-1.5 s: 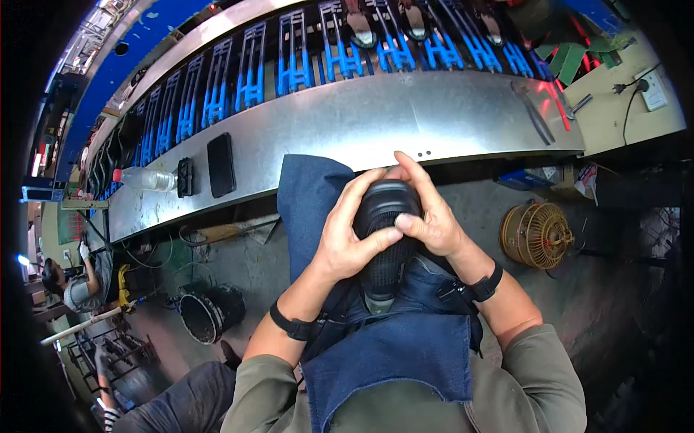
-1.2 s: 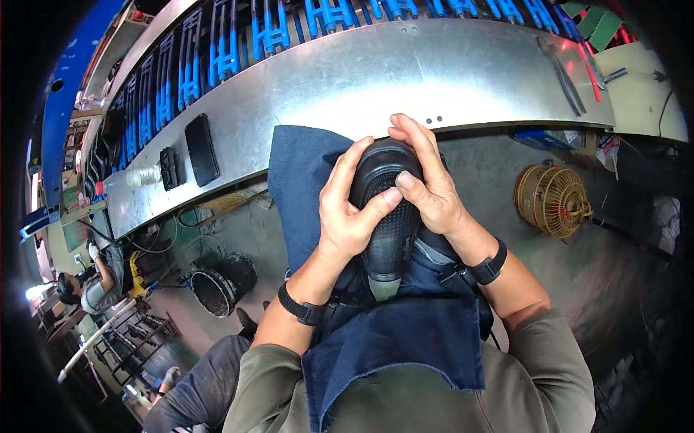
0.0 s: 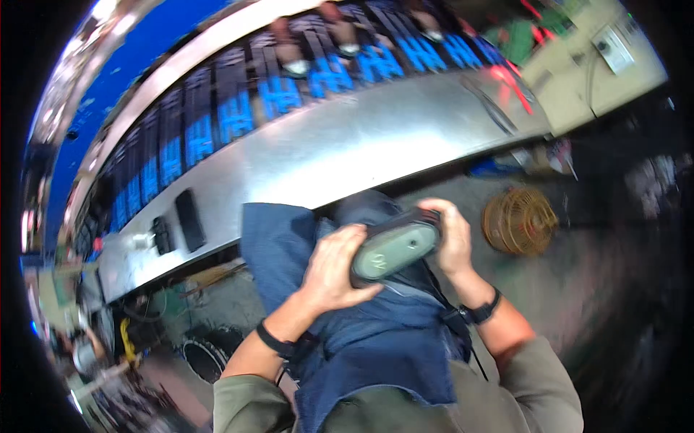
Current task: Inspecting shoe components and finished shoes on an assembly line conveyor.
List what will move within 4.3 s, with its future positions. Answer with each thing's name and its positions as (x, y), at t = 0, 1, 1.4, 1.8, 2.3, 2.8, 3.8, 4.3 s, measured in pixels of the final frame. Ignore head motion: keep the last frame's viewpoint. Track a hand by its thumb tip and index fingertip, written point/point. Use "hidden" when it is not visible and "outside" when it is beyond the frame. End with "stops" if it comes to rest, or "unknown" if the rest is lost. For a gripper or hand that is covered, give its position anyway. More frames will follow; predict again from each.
black shoe with sole on green last: (395, 248) (152, 150) stops
black shoe upper on green last: (287, 49) (340, 85) (355, 123) (426, 389) (391, 308) (311, 389) (339, 406) (345, 397)
black rubber sole: hidden outside hidden (290, 296) (266, 332) (265, 345) (311, 351) (316, 366)
left hand: (376, 286)/(363, 232) (296, 41)/outside outside (359, 337)/(355, 333) (203, 311)/(235, 271) (203, 315)/(251, 291) (274, 362)/(320, 324) (291, 381)/(336, 336)
right hand: (452, 208)/(421, 202) (376, 107)/(357, 98) (399, 161)/(401, 127) (395, 257)/(388, 222) (443, 258)/(391, 272) (378, 300)/(319, 298) (386, 335)/(348, 325) (393, 344)/(360, 337)

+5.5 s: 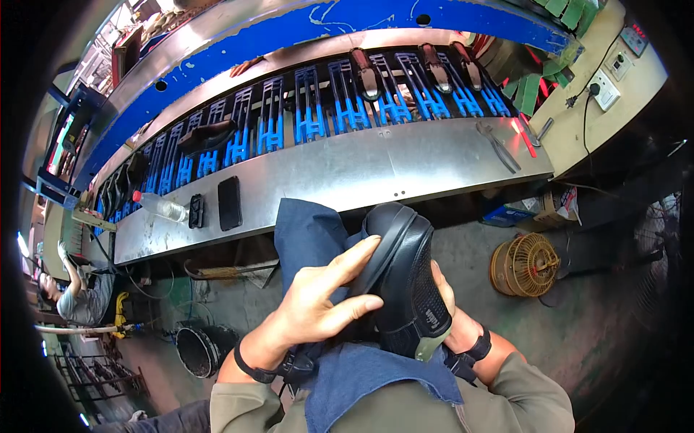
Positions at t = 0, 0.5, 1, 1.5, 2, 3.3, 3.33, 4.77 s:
black shoe upper on green last: (414, 287) (402, 272) (297, 307) (317, 302) (319, 304) (326, 292) (329, 290) (344, 226)
black rubber sole: (382, 260) (368, 255) (302, 262) (319, 259) (321, 264) (340, 271) (341, 267) (353, 267)
left hand: (378, 306)/(371, 236) (385, 311)/(352, 226) (259, 277)/(304, 243) (318, 279)/(286, 218) (314, 267)/(291, 222) (292, 241)/(312, 229) (298, 239)/(316, 226) (345, 296)/(344, 278)
right hand: (433, 257)/(386, 255) (434, 247)/(384, 245) (316, 289)/(310, 234) (347, 286)/(330, 243) (330, 291)/(314, 237) (371, 310)/(351, 280) (378, 311)/(355, 283) (369, 282)/(370, 266)

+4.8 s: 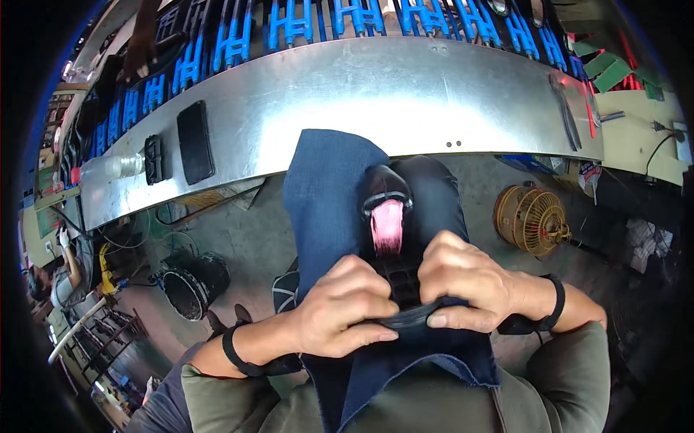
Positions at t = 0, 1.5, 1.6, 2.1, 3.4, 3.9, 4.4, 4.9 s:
black shoe upper on green last: (387, 216) outside (379, 382) (398, 270) (465, 224) (254, 33) (173, 51) (173, 51)
black rubber sole: (403, 294) (411, 215) (362, 297) (388, 188) (446, 201) (269, 87) (183, 74) (183, 74)
black shoe upper on green last: (498, 5) (498, 5) (498, 5) (498, 5) (498, 5) (498, 5) outside (489, 104)
left hand: (390, 334)/(391, 314) (354, 327)/(241, 173) (398, 325)/(305, 236) (384, 225)/(354, 165) (402, 267)/(374, 213) (265, 30)/(244, 36) (317, 37)/outside unknown
right hand: (429, 326)/(432, 304) (467, 290)/(459, 106) (387, 333)/(390, 202) (392, 226)/(396, 141) (546, 178)/(515, 156) (384, 3)/outside outside (465, 149)/(482, 115)

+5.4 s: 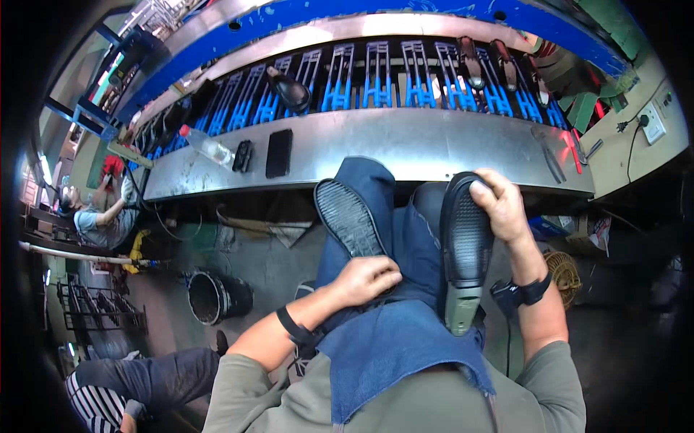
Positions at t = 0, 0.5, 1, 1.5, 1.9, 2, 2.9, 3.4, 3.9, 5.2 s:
black shoe upper on green last: (466, 249) (442, 246) (412, 243) (418, 278) (416, 279) (415, 279) (419, 286) (465, 239) (444, 237) (455, 248)
black rubber sole: (352, 222) (346, 234) (354, 235) (385, 248) (385, 251) (385, 251) (392, 255) (434, 228) (429, 218) (434, 241)
left hand: (397, 280)/(393, 273) (311, 189)/(328, 172) (297, 180)/(355, 173) (370, 218)/(414, 208) (370, 224)/(416, 213) (370, 227)/(416, 215) (411, 283)/(405, 215) (453, 271)/(441, 180) (413, 232)/(428, 168) (438, 267)/(437, 185)
right hand: (471, 187)/(466, 177) (483, 243)/(444, 252) (447, 238)/(402, 239) (449, 265)/(408, 254) (452, 264)/(408, 256) (448, 266)/(407, 256) (443, 268)/(408, 264) (480, 229)/(434, 215) (482, 227)/(417, 227) (468, 224)/(433, 211)

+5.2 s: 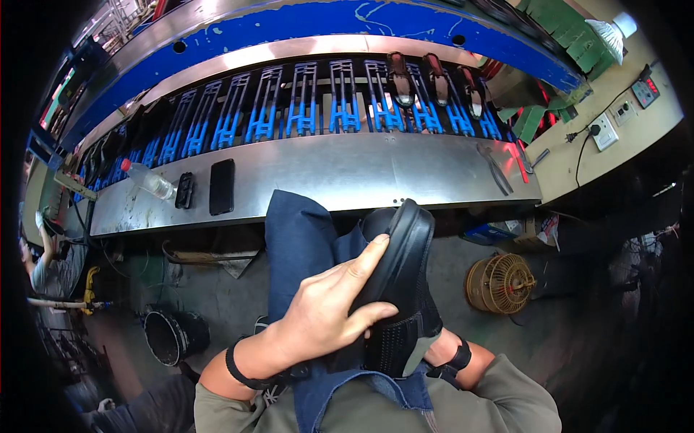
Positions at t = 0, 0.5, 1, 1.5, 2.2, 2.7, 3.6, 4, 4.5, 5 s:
black shoe upper on green last: (406, 298) (409, 274) (297, 292) (336, 302) (331, 310) (349, 271) (365, 243) (362, 219) (366, 220) (374, 257)
black rubber sole: (382, 276) (385, 252) (316, 259) (345, 253) (337, 280) (356, 333) (379, 291) (377, 251) (366, 224) (378, 280)
left hand: (389, 311)/(383, 235) (399, 325)/(364, 230) (271, 265)/(303, 232) (348, 282)/(300, 203) (326, 264)/(299, 223) (326, 217)/(348, 220) (378, 332)/(383, 325) (372, 275)/(365, 252) (360, 232)/(356, 221) (376, 294)/(375, 229)
right hand: (416, 260)/(378, 248) (424, 243)/(379, 236) (348, 281)/(359, 248) (358, 292)/(340, 223) (352, 308)/(347, 251) (361, 302)/(346, 291) (405, 327)/(407, 313) (386, 261)/(381, 239) (370, 232)/(373, 212) (391, 284)/(368, 261)

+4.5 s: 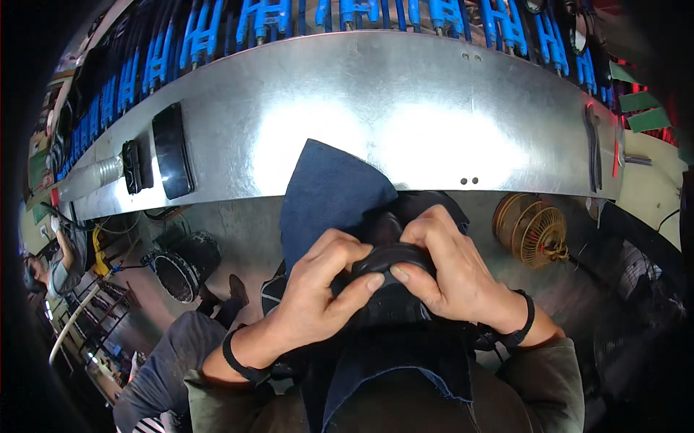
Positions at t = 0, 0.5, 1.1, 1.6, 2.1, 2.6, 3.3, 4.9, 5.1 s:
black shoe upper on green last: (390, 254) (391, 386) (356, 426) (382, 316) (372, 299) (445, 317) (188, 70) hidden hidden
black rubber sole: (390, 263) (389, 413) (354, 422) (400, 253) (379, 235) (443, 295) (193, 81) hidden hidden
black shoe upper on green last: outside outside outside outside outside outside hidden (428, 311) (442, 291)
black rubber sole: hidden hidden hidden hidden hidden hidden hidden (325, 375) (282, 421)
left hand: (378, 282)/(372, 256) (384, 420)/(402, 344) outside/(262, 402) (401, 306)/(370, 228) (386, 288)/(347, 226) (366, 333)/(359, 290) (184, 42)/(170, 30) (245, 305)/(272, 246) (170, 345)/(237, 344)
right hand: (395, 276)/(406, 239) (405, 417)/(381, 387) (376, 420)/(442, 392) (402, 306)/(416, 222) (395, 284)/(419, 214) (525, 327)/(508, 287) outside (468, 314)/(415, 301) (489, 280)/(422, 284)

